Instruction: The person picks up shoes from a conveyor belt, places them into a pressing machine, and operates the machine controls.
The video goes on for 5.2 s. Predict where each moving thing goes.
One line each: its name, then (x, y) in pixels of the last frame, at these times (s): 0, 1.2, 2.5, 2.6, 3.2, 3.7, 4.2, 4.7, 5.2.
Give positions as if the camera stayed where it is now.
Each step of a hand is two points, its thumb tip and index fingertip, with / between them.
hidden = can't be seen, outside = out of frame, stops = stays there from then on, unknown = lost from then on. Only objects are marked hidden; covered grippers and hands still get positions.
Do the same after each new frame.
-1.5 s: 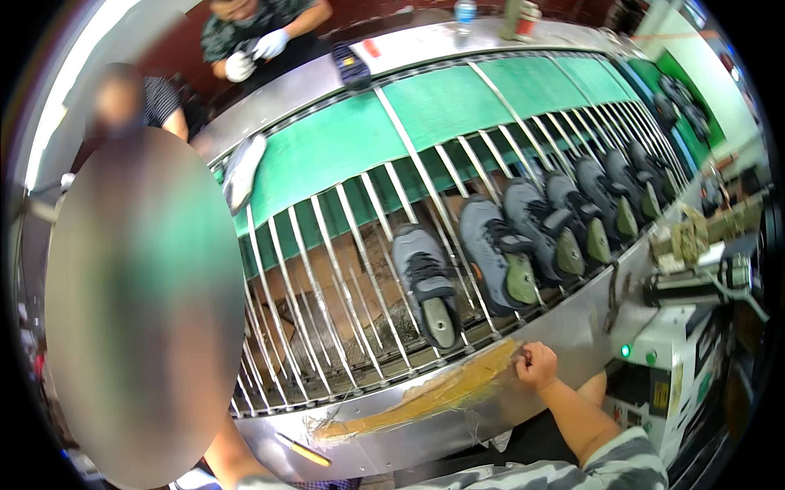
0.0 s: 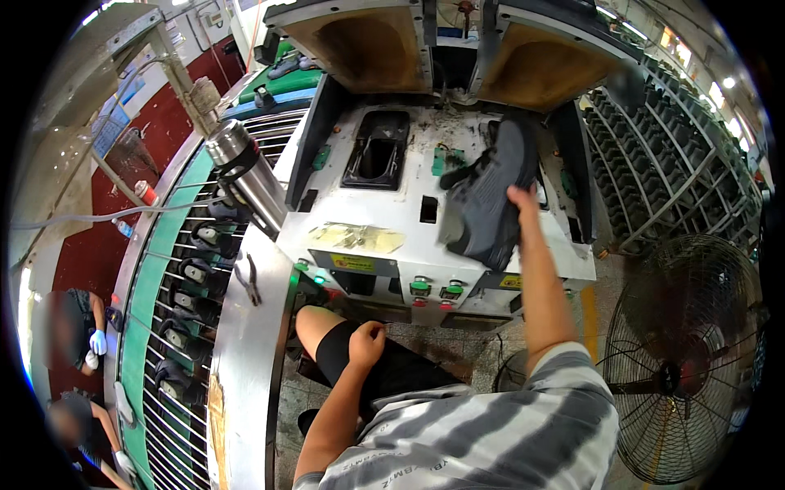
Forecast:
grey shoe with black sole: (491, 196) (523, 157) stops
left hand: (381, 329)/(381, 326) (459, 329)/(461, 323) unknown
right hand: (509, 186)/(517, 168) (578, 298)/(573, 304) (334, 327)/(332, 322) (342, 326)/(338, 320) (353, 328)/(346, 322) (352, 331)/(344, 324) (357, 330)/(350, 323) stops

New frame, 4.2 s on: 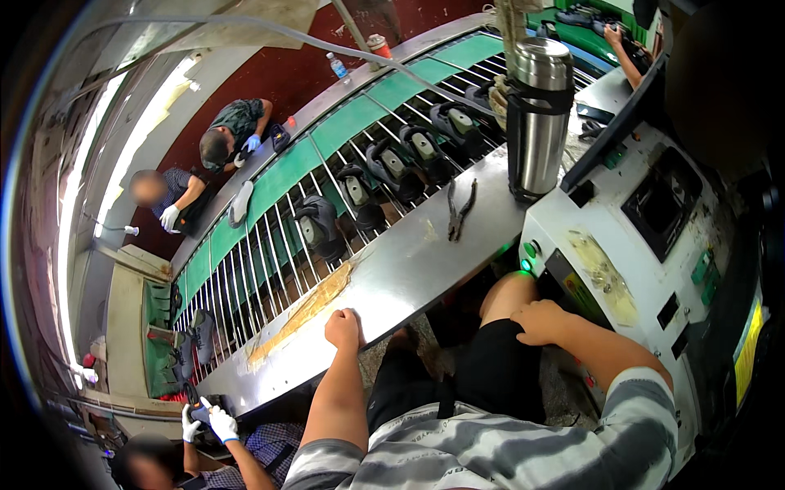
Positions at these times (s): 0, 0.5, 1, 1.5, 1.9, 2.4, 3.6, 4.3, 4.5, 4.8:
grey shoe with black sole: (737, 322) (737, 322) (737, 322) (737, 322) (737, 322) (737, 322) (737, 322) (737, 322) (737, 322) (741, 306)
right hand: (522, 337)/(521, 323) (520, 342)/(517, 323) (521, 343)/(517, 325) (519, 344)/(517, 327) (519, 346)/(516, 327) (518, 347)/(517, 329) (518, 348)/(513, 330) (511, 323)/(511, 309) (530, 338)/(530, 321) (719, 303)/(742, 288)

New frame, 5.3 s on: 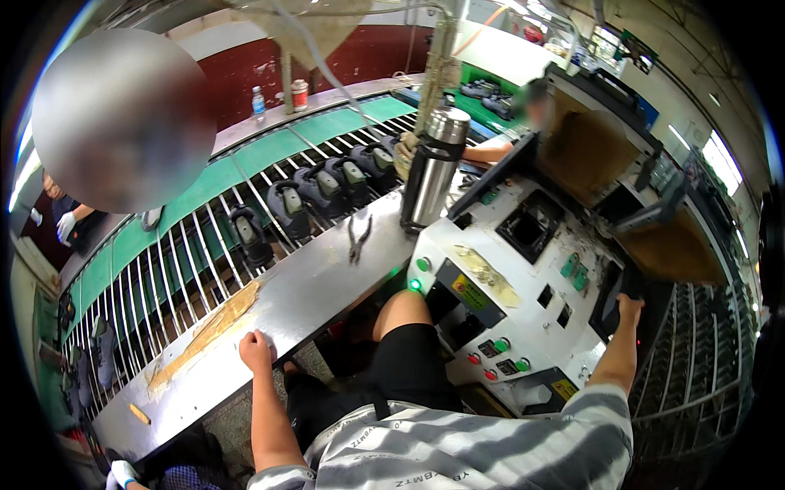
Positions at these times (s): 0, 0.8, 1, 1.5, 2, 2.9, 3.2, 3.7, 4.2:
grey shoe with black sole: (623, 298) (571, 295) (409, 278) (202, 258) (219, 253) (234, 246) stops
left hand: (256, 330)/(257, 341) (351, 328)/(353, 320) (348, 329)/(364, 290) (197, 276)/(193, 270) (232, 267)/(211, 261) (242, 334)/(229, 325) (239, 337)/(230, 333) (239, 340)/(230, 336) (242, 345)/(230, 337)
right hand: (621, 299)/(641, 302) (571, 313)/(569, 296) (448, 310)/(434, 281) (429, 288)/(429, 265) (439, 287)/(436, 271) (432, 292)/(429, 279) (431, 292)/(425, 284) (423, 296)/(422, 295) (430, 327)/(435, 326)

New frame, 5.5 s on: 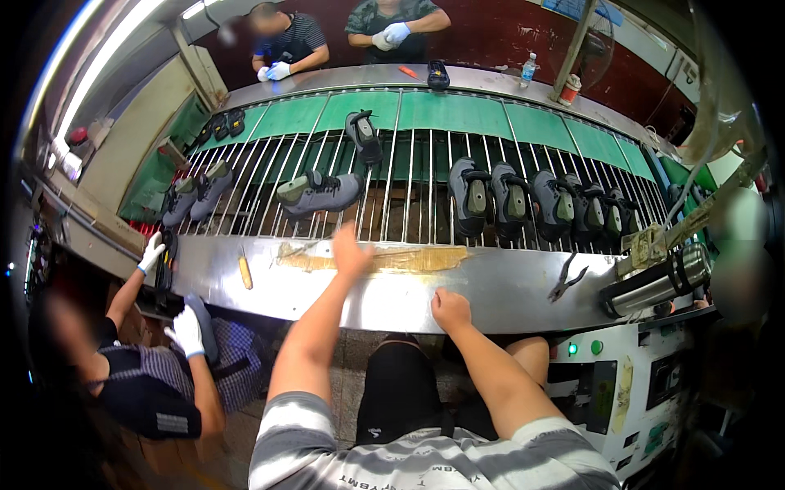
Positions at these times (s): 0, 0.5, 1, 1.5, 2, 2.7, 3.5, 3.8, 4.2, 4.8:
grey shoe with black sole: (319, 194) (325, 199) (363, 221) (533, 376) outside (648, 481) (648, 479) (648, 479) hidden hidden
left hand: (369, 244)/(354, 223) (312, 205)/(302, 183) (350, 226)/(333, 203) (507, 381)/(509, 366) (457, 361)/(456, 362) (501, 381)/(499, 383) (538, 413)/(536, 412) (470, 399)/(476, 391) (468, 404)/(467, 407) (487, 353)/(485, 351)
right hand: (437, 296)/(440, 295) (433, 302)/(436, 303) (421, 299)/(427, 287) (542, 412)/(573, 374) outside (655, 475)/(657, 486) (517, 478)/(518, 473) (524, 415)/(526, 400) (526, 411)/(525, 398) (545, 370)/(548, 377)

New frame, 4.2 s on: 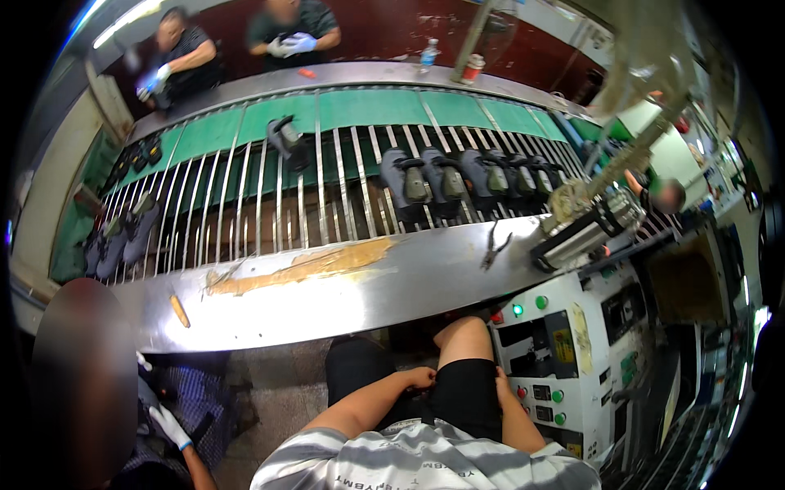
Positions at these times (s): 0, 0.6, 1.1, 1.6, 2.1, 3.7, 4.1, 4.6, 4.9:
grey shoe with black sole: (288, 142) (288, 142) (288, 142) (297, 140) (278, 158) (627, 309) stops
left hand: (433, 382)/(433, 385) (438, 331)/(435, 329) (400, 328)/(418, 327) (308, 149)/(274, 151) (267, 163)/(265, 168) (386, 292)/(387, 293) (392, 288)/(392, 290) (378, 281)/(373, 282) (378, 281)/(371, 283)
right hand: (492, 376)/(487, 365) (498, 337)/(502, 342) (501, 320)/(506, 329) (417, 284)/(422, 289) (409, 284)/(415, 290) (630, 298)/(644, 311) (587, 289)/(599, 278) (535, 297)/(537, 279) (532, 299)/(534, 282)

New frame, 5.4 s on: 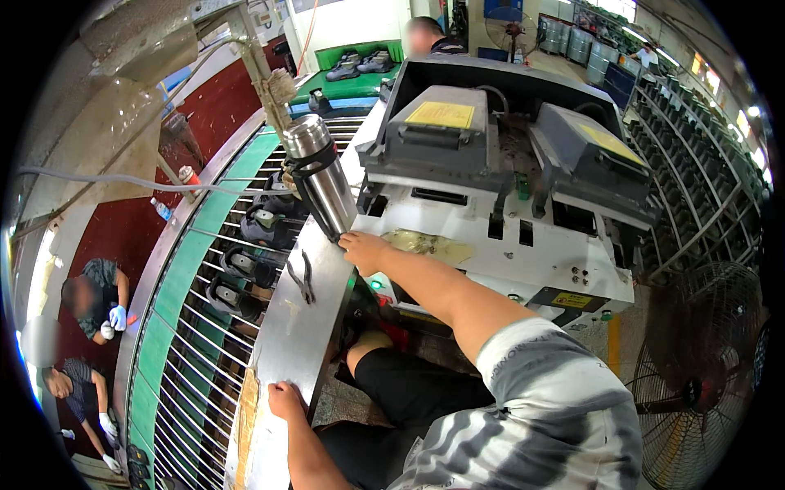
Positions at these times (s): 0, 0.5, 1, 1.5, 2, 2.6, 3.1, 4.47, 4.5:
grey shoe with black sole: hidden (580, 188) (580, 180) (614, 191) (522, 230) (220, 372) (211, 351) stops
left hand: (279, 383)/(280, 388) (276, 387)/(277, 390) (275, 390)/(275, 391) (281, 390)/(278, 391) (348, 380)/(342, 366) (211, 378)/(216, 374) (210, 344)/(207, 346) (161, 419)/(163, 425) (162, 421)/(165, 427)
right hand: (363, 266)/(353, 256) (418, 301)/(415, 299) (567, 183)/(594, 177) (582, 208)/(613, 203) (519, 257)/(511, 242) (337, 382)/(330, 369) (275, 406)/(271, 400) stops

